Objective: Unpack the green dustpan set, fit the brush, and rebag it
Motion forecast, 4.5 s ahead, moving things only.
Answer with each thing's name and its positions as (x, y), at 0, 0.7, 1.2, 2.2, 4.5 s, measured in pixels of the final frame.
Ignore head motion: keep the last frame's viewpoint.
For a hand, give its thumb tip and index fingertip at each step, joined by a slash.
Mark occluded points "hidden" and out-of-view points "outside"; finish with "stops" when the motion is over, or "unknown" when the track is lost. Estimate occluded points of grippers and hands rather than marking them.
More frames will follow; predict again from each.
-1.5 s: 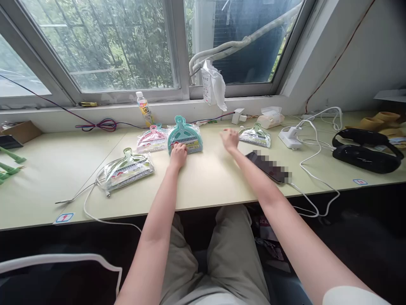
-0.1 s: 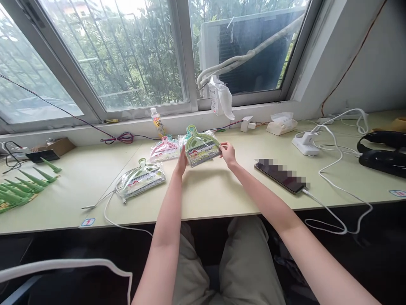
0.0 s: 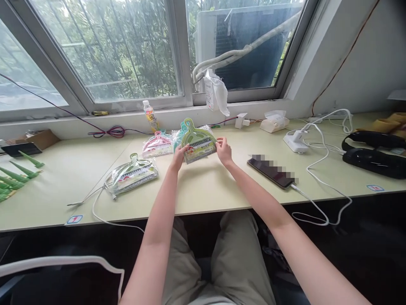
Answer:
clear plastic bag: (197, 142) (195, 139) (200, 138) (192, 138) (127, 163)
colorful paper label card: (200, 150) (198, 147) (205, 149) (204, 151) (234, 153)
right hand: (217, 143)/(216, 140) (205, 144)/(207, 149) (208, 142)/(211, 143) (202, 146)/(206, 144) (238, 144)/(237, 138)

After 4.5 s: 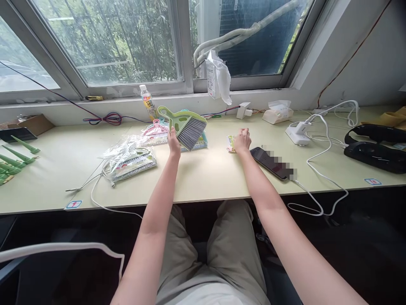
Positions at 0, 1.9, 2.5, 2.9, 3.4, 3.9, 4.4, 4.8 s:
green dustpan: hidden (160, 125) (207, 132) (206, 139) (211, 139) (210, 141) (211, 139) (191, 125)
green hand brush: hidden (231, 134) (201, 142) (205, 141) (209, 141) (210, 143) (211, 142) (193, 128)
right hand: (237, 134)/(237, 129) (228, 123)/(231, 126) (203, 133)/(208, 132) (209, 130)/(218, 124) (214, 124)/(219, 117) (208, 129)/(210, 128) (214, 125)/(212, 126) (226, 143)/(228, 138)

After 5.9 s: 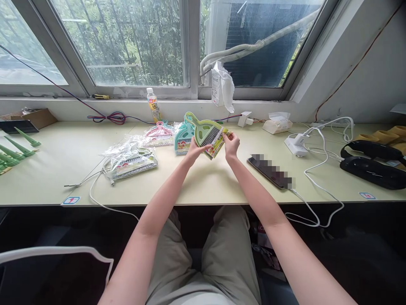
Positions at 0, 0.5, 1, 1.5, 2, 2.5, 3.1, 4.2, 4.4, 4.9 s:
green dustpan: (207, 134) (203, 131) (204, 132) (203, 136) (210, 132) (211, 135) (201, 141) (203, 130) stops
green hand brush: (208, 136) (203, 132) (204, 132) (203, 136) (210, 132) (211, 135) (201, 141) (204, 130) stops
clear plastic bag: (125, 152) (125, 152) (125, 152) (126, 151) (159, 126) (164, 131) (165, 133) (187, 117) (191, 119) (199, 122)
colorful paper label card: (218, 143) (212, 139) (212, 138) (209, 141) (216, 136) (215, 138) (210, 143) (210, 137) stops
right hand: (223, 132)/(224, 135) (216, 136)/(220, 131) (211, 140)/(212, 138) (212, 142)/(212, 139) (217, 139)/(218, 137) (219, 141)/(219, 138) (209, 144)/(210, 141) (210, 137)/(212, 135) stops

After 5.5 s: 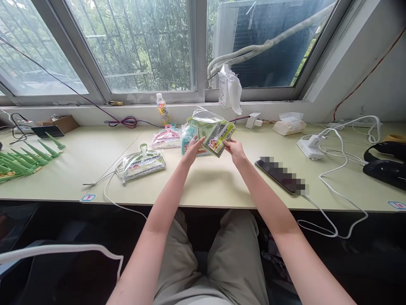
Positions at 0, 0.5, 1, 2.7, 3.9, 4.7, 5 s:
green dustpan: (213, 133) (214, 129) (219, 131) (204, 135) (214, 134) (240, 135) (239, 139)
green hand brush: (214, 133) (214, 130) (219, 132) (204, 135) (214, 134) (240, 135) (239, 139)
clear plastic bag: (209, 127) (214, 127) (219, 129) (204, 136) (214, 135) (240, 136) (239, 140)
colorful paper label card: (220, 139) (220, 139) (223, 142) (207, 142) (215, 142) (240, 142) (239, 145)
left hand: (207, 138)/(206, 135) (215, 145)/(211, 139) (215, 148)/(212, 138) (195, 142)/(194, 140) (207, 141)/(201, 133) (190, 137)/(189, 137) (202, 157)/(199, 142)
right hand: (222, 141)/(224, 139) (220, 142)/(222, 140) (231, 133)/(231, 135) (225, 135)/(225, 135) (231, 141)/(230, 137) (256, 140)/(258, 134) (254, 140)/(255, 137)

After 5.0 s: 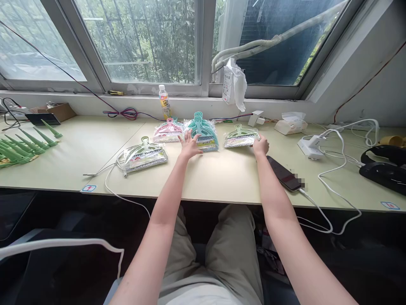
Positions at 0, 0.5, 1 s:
left hand: (204, 152)/(202, 137) (195, 146)/(196, 137) (193, 143)/(194, 137)
right hand: (257, 138)/(257, 135) (242, 135)/(242, 129) (210, 152)/(207, 148)

